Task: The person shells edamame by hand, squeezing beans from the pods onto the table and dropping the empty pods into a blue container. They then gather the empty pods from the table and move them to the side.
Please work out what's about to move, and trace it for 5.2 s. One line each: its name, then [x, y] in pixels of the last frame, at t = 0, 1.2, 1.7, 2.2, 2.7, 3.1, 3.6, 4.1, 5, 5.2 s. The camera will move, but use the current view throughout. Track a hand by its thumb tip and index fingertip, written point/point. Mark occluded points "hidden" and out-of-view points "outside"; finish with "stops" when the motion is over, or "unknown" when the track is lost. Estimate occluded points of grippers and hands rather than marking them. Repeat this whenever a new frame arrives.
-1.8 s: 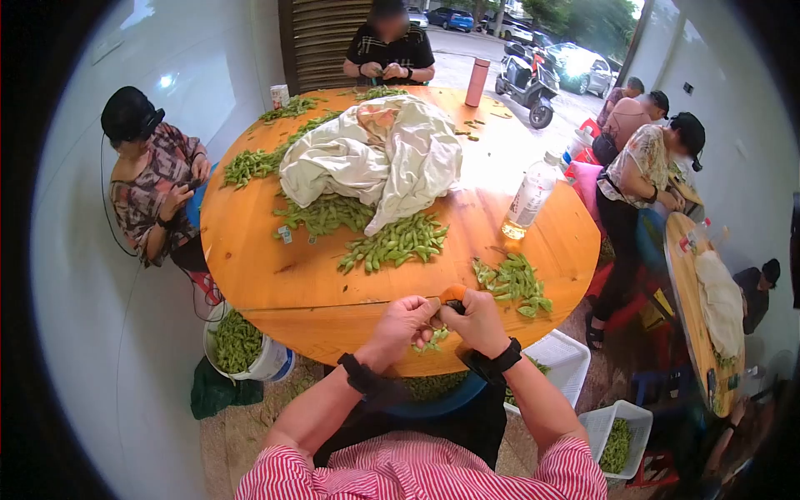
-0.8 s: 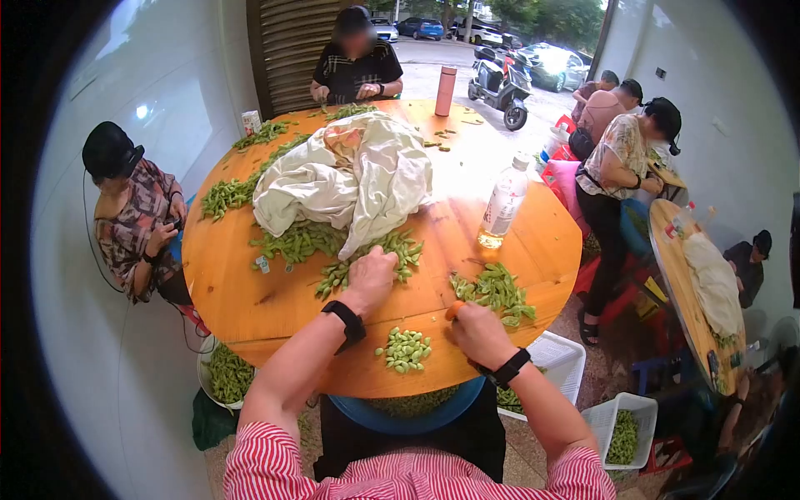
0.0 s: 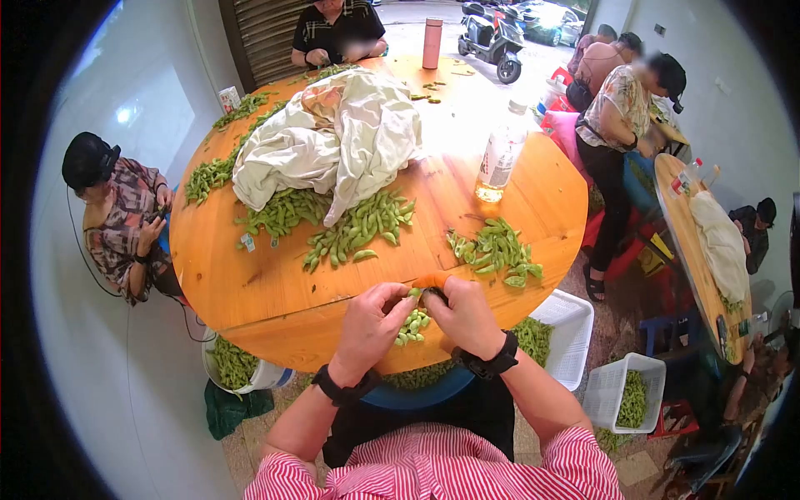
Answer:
green edamame pod: [415, 294] [415, 309] [413, 312] [411, 310] [417, 308] [401, 301] [419, 305] [419, 301] [418, 318] [424, 314]
left hand: [408, 301]/[404, 297] [411, 312]/[405, 304] [402, 302]/[412, 310] [402, 304]/[411, 314] [408, 301]/[414, 308] [400, 305]/[399, 299] [413, 306]/[410, 306] [412, 308]/[407, 304] [409, 313]/[411, 312] [419, 318]/[417, 312]
right hand: [429, 293]/[420, 282] [426, 312]/[426, 306] [424, 313]/[418, 308] [418, 313]/[417, 304] [421, 308]/[426, 302] [432, 296]/[432, 291] [435, 293]/[434, 285] [431, 308]/[429, 285] [432, 322]/[429, 312] [432, 317]/[430, 309]

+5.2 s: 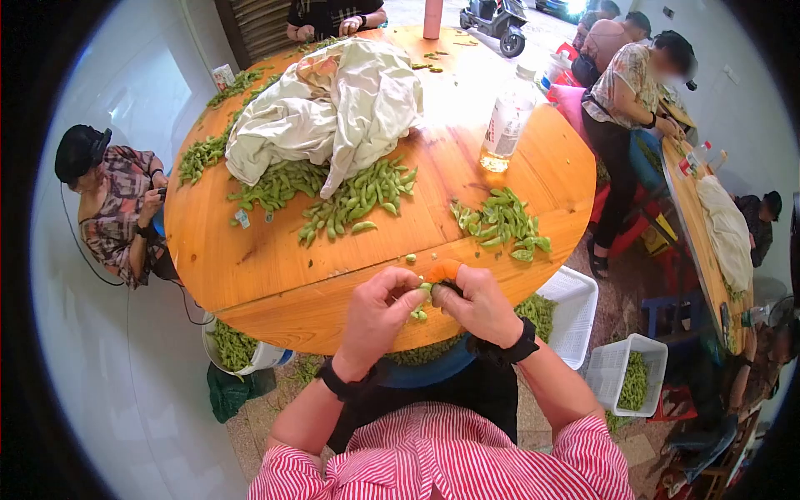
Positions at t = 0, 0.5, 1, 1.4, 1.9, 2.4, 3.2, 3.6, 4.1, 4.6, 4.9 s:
green edamame pod: [426, 289] [423, 287] [422, 282] [417, 282] [411, 272] [424, 276] [441, 260] hidden hidden hidden hidden
green edamame pod: [364, 226] [364, 226] [364, 226] [364, 226] [364, 226] [364, 226] [364, 226] [367, 226] [398, 261] [427, 288] [430, 291]
left hand: [422, 293]/[419, 287] [412, 275]/[420, 287] [413, 274]/[418, 289] [414, 274]/[424, 296] [407, 267]/[414, 270] [419, 268]/[423, 269] [420, 270]/[420, 270] [370, 236]/[365, 225] [398, 262]/[396, 266] [419, 294]/[417, 289] [424, 298]/[418, 297]
right hand: [435, 292]/[433, 284] [433, 292]/[435, 282] [428, 285]/[430, 273] [424, 287]/[434, 282] [444, 263]/[449, 257] [429, 290]/[443, 275] [448, 266]/[459, 264] [502, 239]/[507, 235] [449, 274]/[442, 256] [440, 290]/[443, 284] [439, 294]/[444, 289]

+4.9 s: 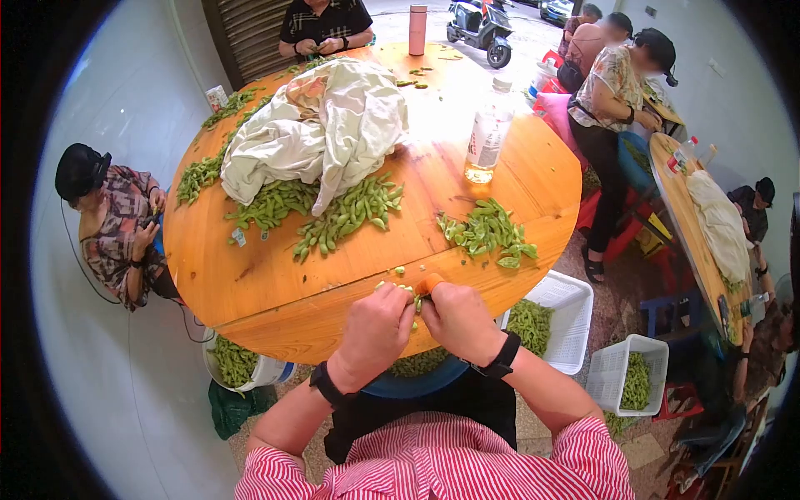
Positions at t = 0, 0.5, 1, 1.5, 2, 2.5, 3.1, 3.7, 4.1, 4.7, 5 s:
green edamame pod: hidden hidden hidden hidden hidden hidden [381, 223] [408, 252] [419, 271] [419, 279] [419, 279]
left hand: [412, 307]/[406, 306] [406, 299]/[411, 305] [419, 305]/[412, 299] [406, 291]/[413, 305] [413, 298]/[412, 290] [402, 296]/[412, 287] [376, 230]/[380, 216] [410, 254]/[408, 254] [413, 273]/[413, 273] stops
right hand: [426, 303]/[432, 298] [427, 307]/[419, 301] [430, 296]/[426, 298] [428, 296]/[421, 301] [425, 298]/[435, 296] [429, 291]/[437, 291] [491, 241]/[497, 238] [439, 257]/[434, 245] [433, 270]/[431, 263] [428, 278]/[425, 273] [426, 283]/[418, 278]

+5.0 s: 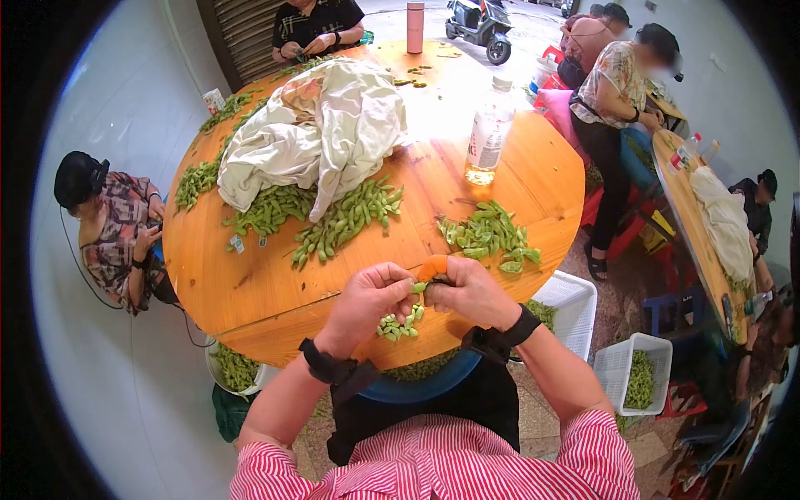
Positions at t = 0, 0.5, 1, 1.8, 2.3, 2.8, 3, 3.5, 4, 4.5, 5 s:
green edamame pod: [419, 287] [416, 285] [415, 281] [468, 242] hidden hidden hidden hidden hidden hidden hidden
green edamame pod: hidden hidden hidden hidden hidden [390, 219] [388, 224] [404, 256] [422, 289] stops
left hand: [409, 281]/[411, 286] [406, 269]/[410, 285] [403, 269]/[408, 282] [389, 275]/[384, 270] [414, 235]/[407, 227] [383, 222]/[391, 215] [382, 227]/[384, 218] [404, 258]/[400, 257] [416, 295]/[413, 285] [418, 302]/[416, 294] [414, 298]/[410, 287]
right hand: [425, 291]/[418, 286] [428, 288]/[425, 280] [419, 285]/[423, 273] [469, 247]/[471, 242] [468, 256]/[473, 245] [459, 265]/[452, 245] [468, 259]/[464, 246] [442, 271]/[447, 264] [434, 290]/[436, 285] [431, 297]/[435, 292] [430, 294]/[424, 294]

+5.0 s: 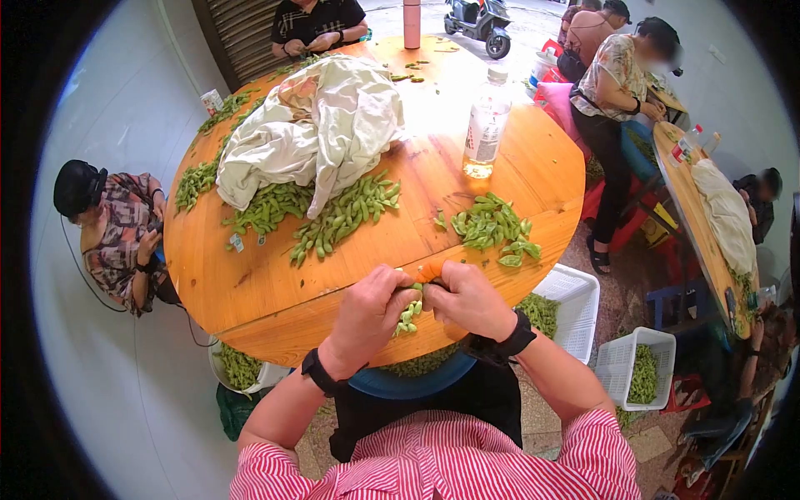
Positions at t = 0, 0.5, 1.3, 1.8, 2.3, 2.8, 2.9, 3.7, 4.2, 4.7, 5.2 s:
green edamame pod: [418, 287] [405, 287] [401, 277] [442, 250] hidden hidden hidden hidden hidden hidden hidden
green edamame pod: hidden hidden hidden hidden hidden [397, 196] [392, 197] [420, 286] [417, 294] [407, 298] [408, 296]
left hand: [411, 293]/[407, 282] [393, 267]/[402, 282] [402, 275]/[405, 295] [389, 275]/[384, 274] [404, 270]/[399, 267] [396, 196]/[387, 191] [390, 200]/[381, 196] [411, 284]/[419, 292] [418, 304]/[409, 297] [402, 297]/[406, 305] [401, 299]/[403, 304]
right hand: [427, 289]/[422, 290] [422, 286]/[422, 279] [410, 289]/[418, 280] [442, 258]/[448, 250] [430, 273]/[432, 265] [452, 275]/[452, 269] [452, 280]/[451, 273] [431, 288]/[419, 282] [426, 296]/[427, 290] [417, 296]/[412, 289] [412, 296]/[410, 291]

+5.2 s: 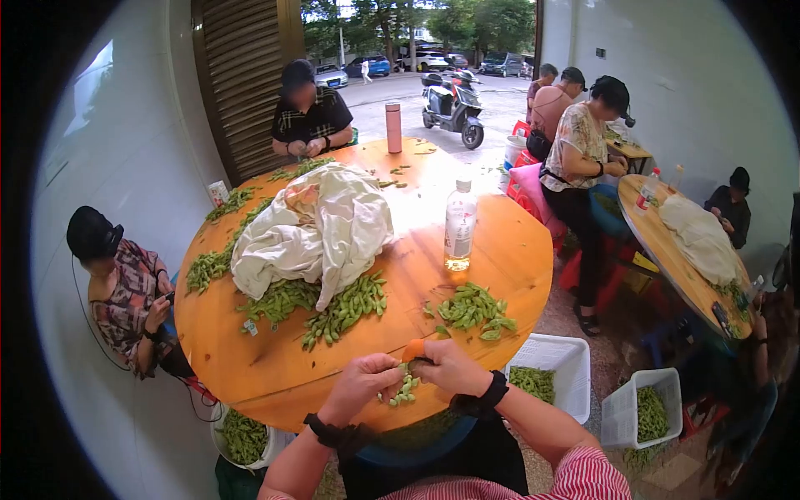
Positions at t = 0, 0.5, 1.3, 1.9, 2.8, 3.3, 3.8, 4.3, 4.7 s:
green edamame pod: [405, 367] [400, 362] [402, 354] [401, 357] [419, 343] hidden hidden hidden hidden
green edamame pod: hidden hidden hidden hidden hidden [382, 303] [380, 326] [409, 352] [410, 354]
left hand: [400, 370]/[402, 374] [392, 356]/[399, 369] [398, 346]/[405, 355] [393, 346]/[403, 352] [391, 366]/[387, 363] [383, 312]/[375, 306] [376, 329]/[376, 331] [405, 355]/[406, 356] [403, 349]/[402, 355]
right hand: [409, 367]/[406, 364] [408, 363]/[404, 359] [424, 343]/[424, 332] [403, 354]/[408, 351] [424, 342]/[429, 340] [448, 328]/[452, 323] [428, 342]/[424, 332] [420, 352]/[417, 347] [420, 355]/[417, 347]

